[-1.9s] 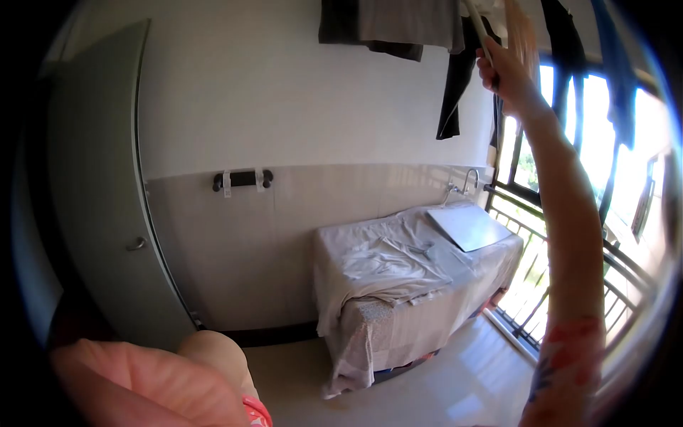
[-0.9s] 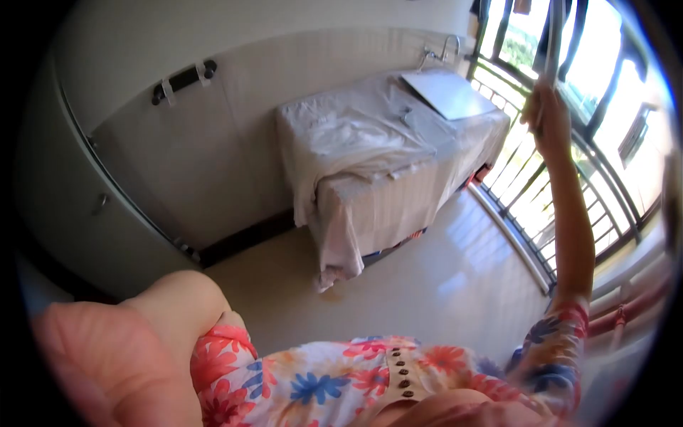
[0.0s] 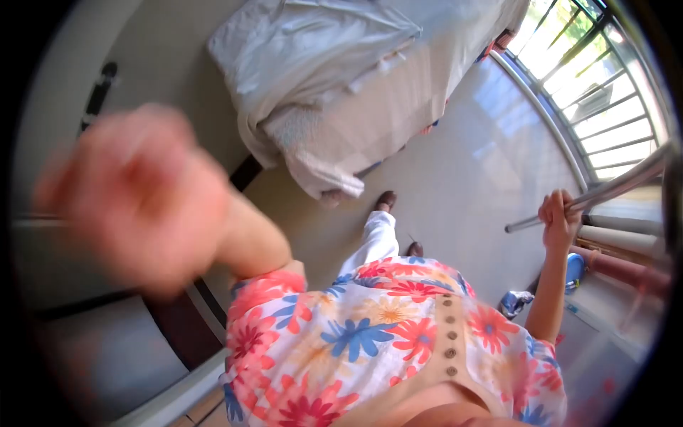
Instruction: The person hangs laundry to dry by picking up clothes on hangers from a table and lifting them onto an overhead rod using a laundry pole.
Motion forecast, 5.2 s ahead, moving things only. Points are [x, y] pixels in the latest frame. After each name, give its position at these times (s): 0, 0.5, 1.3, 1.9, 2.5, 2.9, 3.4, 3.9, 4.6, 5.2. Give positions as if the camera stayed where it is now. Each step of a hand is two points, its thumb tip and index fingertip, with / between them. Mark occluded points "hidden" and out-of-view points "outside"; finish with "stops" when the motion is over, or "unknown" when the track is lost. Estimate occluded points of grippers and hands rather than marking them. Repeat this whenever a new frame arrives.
metal laundry pole: [619, 186] [597, 95] [568, 93] [560, 120] [624, 234] [644, 262] [638, 284] [645, 272] [643, 281] [638, 280]
white sleeveless top on hanger: [309, 59] [310, 53] [234, 56] [91, 401] hidden hidden hidden hidden hidden [663, 216]
left hand: [116, 154]/[141, 152] outside/[372, 1] outside unknown
right hand: [557, 191]/[559, 211] [520, 183]/[522, 201] [503, 189]/[506, 205] [476, 331]/[479, 342] [452, 378]/[451, 383] [462, 368]/[464, 372] [450, 382]/[449, 385] [447, 377]/[442, 388] [443, 381]/[440, 390] [447, 377]/[443, 381]

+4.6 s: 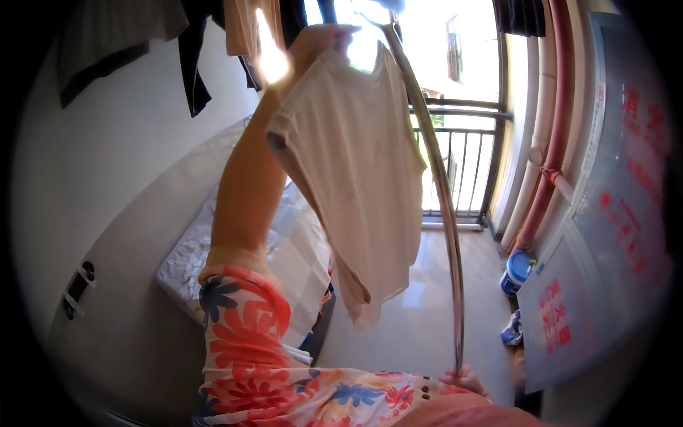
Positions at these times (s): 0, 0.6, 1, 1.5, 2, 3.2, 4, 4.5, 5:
metal laundry pole: [442, 187] [447, 191] [481, 172] [558, 241] [642, 261] hidden hidden [653, 116] [577, 254]
white sleeveless top on hanger: [355, 171] [362, 173] [420, 174] [517, 104] [603, 55] hidden hidden outside hidden
left hand: [346, 35]/[352, 32] [366, 30]/[368, 30] [363, 10]/[380, 17] [507, 285]/[518, 261] [653, 247]/[651, 243] [493, 306]/[507, 297] [473, 307]/[485, 301] [430, 304]/[438, 300] [323, 263]/[325, 261]
right hand: [443, 378]/[453, 386] [446, 376]/[451, 383] [459, 349]/[461, 353] [491, 323]/[491, 328] [511, 395]/[515, 394] unknown

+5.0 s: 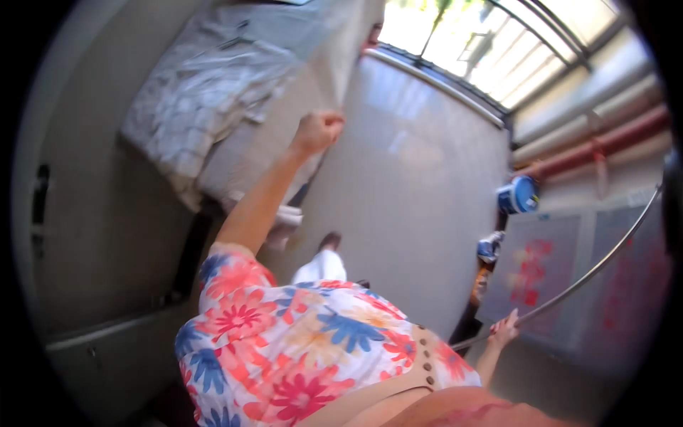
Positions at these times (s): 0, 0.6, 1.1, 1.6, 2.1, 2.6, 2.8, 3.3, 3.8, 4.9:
metal laundry pole: [592, 272] [534, 166] [515, 151] [468, 104] [416, 133] [461, 132] [481, 86] [514, 105] [504, 120] [567, 98]
white striped shirt on hanger: [203, 107] [200, 133] [201, 129] [126, 154] [90, 222] [213, 142] [396, 30] [508, 54] [488, 65] [537, 47]
left hand: [336, 126]/[339, 122] [239, 55]/[240, 54] [229, 47]/[233, 53] [47, 104]/[53, 91] unknown
right hand: [519, 309]/[510, 321] [475, 282]/[475, 294] [473, 254]/[477, 266] [449, 213]/[454, 225] [432, 232]/[440, 242] [439, 271]/[444, 284] [446, 274]/[449, 288] [463, 275]/[464, 290] [460, 280]/[462, 296] [487, 229]/[483, 244]

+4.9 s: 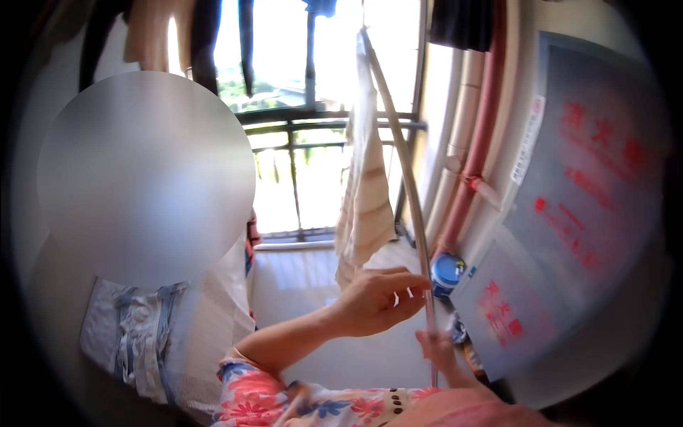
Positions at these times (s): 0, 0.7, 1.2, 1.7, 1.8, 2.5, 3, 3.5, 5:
metal laundry pole: [412, 192] [449, 182] [452, 130] [439, 66] [439, 50] outside outside [436, 41] [323, 261]
white striped shirt on hanger: [365, 181] [404, 102] [402, 32] [382, 9] outside outside outside outside outside
left hand: [416, 287]/[421, 272] [462, 199]/[459, 188] [434, 132]/[431, 118] [170, 159]/[170, 134] [177, 152]/[179, 128] [178, 157]/[190, 134] [152, 173]/[169, 150] [142, 180]/[161, 159] [152, 267]/[152, 267]
right hand: [417, 333]/[424, 344] [425, 355]/[427, 356] [439, 275]/[440, 286] [436, 119]/[438, 135] [439, 98]/[441, 114] outside/[429, 12] [418, 13]/[424, 26] [436, 95]/[439, 106] [331, 324]/[339, 328]

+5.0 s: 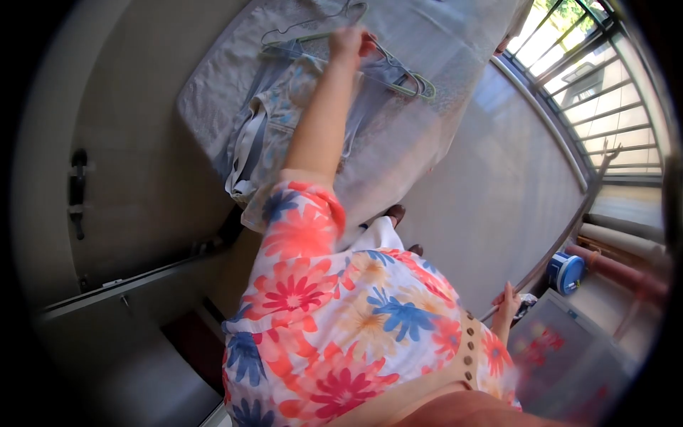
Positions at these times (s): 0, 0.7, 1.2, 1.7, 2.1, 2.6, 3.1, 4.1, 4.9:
metal laundry pole: [571, 230] [507, 200] [345, 247] [337, 336] [395, 402] outside outside outside hidden
small pale floral garment on wire hanger: [293, 101] [252, 157] [200, 279] [220, 393] [340, 422] outside outside hidden hidden
left hand: [366, 28]/[367, 28] [127, 153]/[151, 110] [106, 325]/[109, 308] outside outside outside outside unknown
right hand: [510, 283]/[509, 292] [476, 302]/[480, 310] [363, 349]/[376, 361] [355, 390]/[366, 398] [375, 419]/[382, 424] outside outside outside outside

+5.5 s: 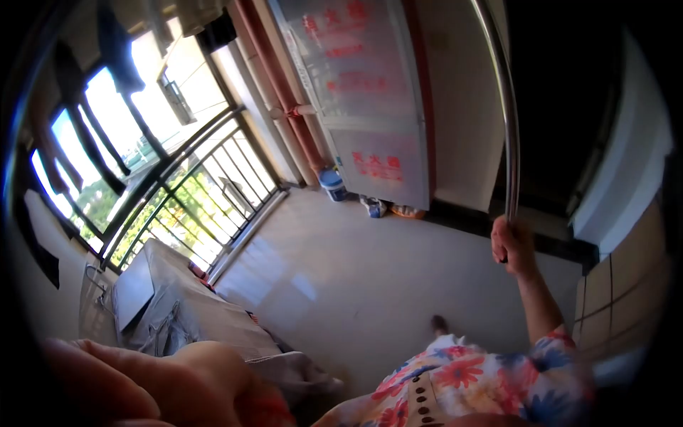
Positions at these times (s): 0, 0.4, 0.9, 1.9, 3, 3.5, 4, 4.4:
metal laundry pole: [508, 107] [489, 120] [429, 43] outside outside [417, 141] [338, 208] [310, 230]
right hand: [501, 224]/[498, 236] [488, 181]/[488, 194] [447, 89]/[451, 103] outside [370, 35]/[380, 43] [405, 149]/[414, 157] [385, 258]/[395, 259] [356, 281]/[366, 283]

